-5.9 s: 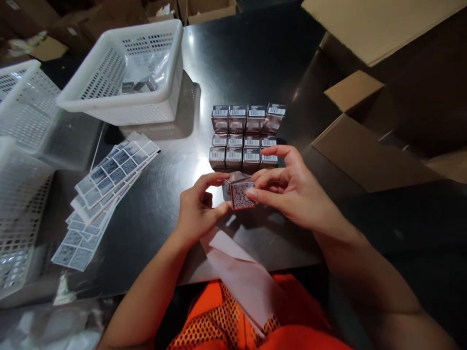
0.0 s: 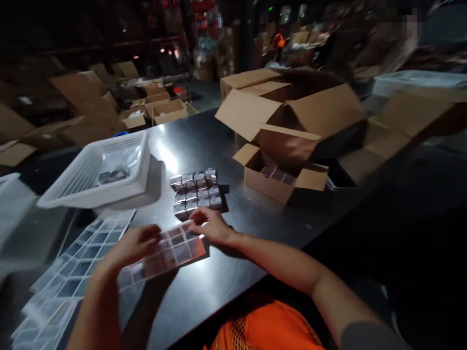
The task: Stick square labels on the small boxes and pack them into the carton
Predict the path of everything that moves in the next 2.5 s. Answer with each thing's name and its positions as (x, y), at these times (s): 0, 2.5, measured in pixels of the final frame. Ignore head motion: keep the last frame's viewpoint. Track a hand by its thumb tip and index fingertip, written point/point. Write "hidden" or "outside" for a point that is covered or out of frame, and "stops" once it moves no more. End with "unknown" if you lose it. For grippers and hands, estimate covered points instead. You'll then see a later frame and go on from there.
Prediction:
sheet of square labels: (164, 253) (188, 245)
left hand: (160, 236)/(158, 240) (174, 243)/(186, 227)
right hand: (184, 233)/(188, 221) (187, 252)/(193, 246)

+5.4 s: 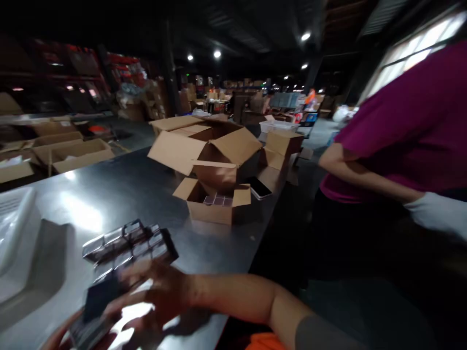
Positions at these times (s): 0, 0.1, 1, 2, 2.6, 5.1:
small dark box with barcode: (101, 297) (91, 315) (138, 300) (137, 298) (109, 297) (135, 288)
right hand: (118, 323)/(114, 304) (126, 298)/(128, 280) (126, 297)/(144, 254) (129, 292)/(148, 247) (125, 326)/(108, 337) unknown

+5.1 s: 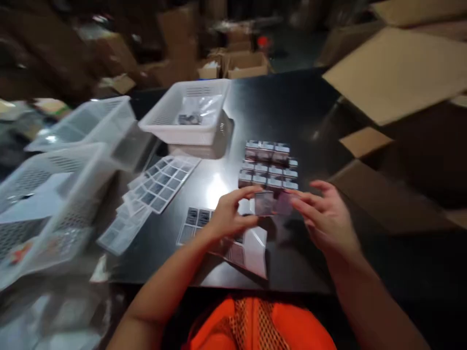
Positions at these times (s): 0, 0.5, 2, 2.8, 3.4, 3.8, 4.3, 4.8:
small dark box with barcode: (269, 203) (274, 213) stops
left hand: (261, 217)/(264, 191) (264, 224)/(270, 200) stops

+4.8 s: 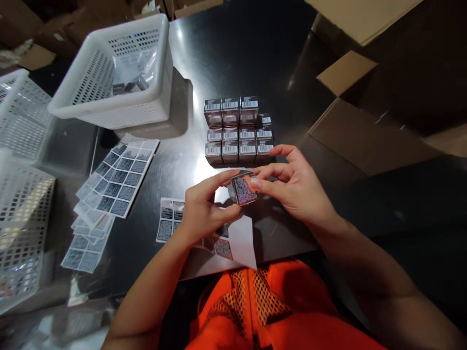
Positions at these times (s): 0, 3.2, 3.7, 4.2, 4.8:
sheet of square labels: (207, 232) (165, 208) (168, 199) (178, 212) (187, 206)
left hand: (233, 201)/(237, 173) (174, 134)/(168, 121) (186, 152)/(186, 144) (193, 164)/(195, 151) (171, 157)/(181, 158)

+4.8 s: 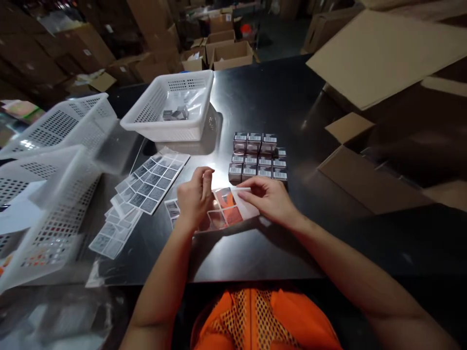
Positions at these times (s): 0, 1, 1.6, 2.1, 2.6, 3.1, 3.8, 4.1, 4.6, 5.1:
small dark box with barcode: (269, 143) (269, 143) (247, 187) (257, 197) (256, 197) (256, 197) (257, 196) (257, 196) (233, 179) (226, 176)
sheet of square labels: (213, 211) (202, 214) (218, 251) (230, 230) (230, 230) (230, 230) (230, 230) (230, 230) (229, 222) (220, 221)
left hand: (209, 170)/(212, 172) (211, 176)/(211, 177) (246, 203)/(236, 173) (254, 207)/(248, 184) (253, 206)/(250, 185) (254, 206)/(251, 185) (255, 207)/(249, 185) (255, 206)/(250, 184) (239, 189)/(224, 169) (232, 182)/(216, 165)
right hand: (236, 195)/(235, 189) (260, 171)/(264, 148) (255, 196)/(253, 201) (270, 192)/(271, 171) (263, 195)/(273, 168) (263, 195)/(273, 169) (262, 194)/(273, 170) (262, 194)/(273, 170) (250, 211)/(262, 188) (237, 225)/(233, 199)

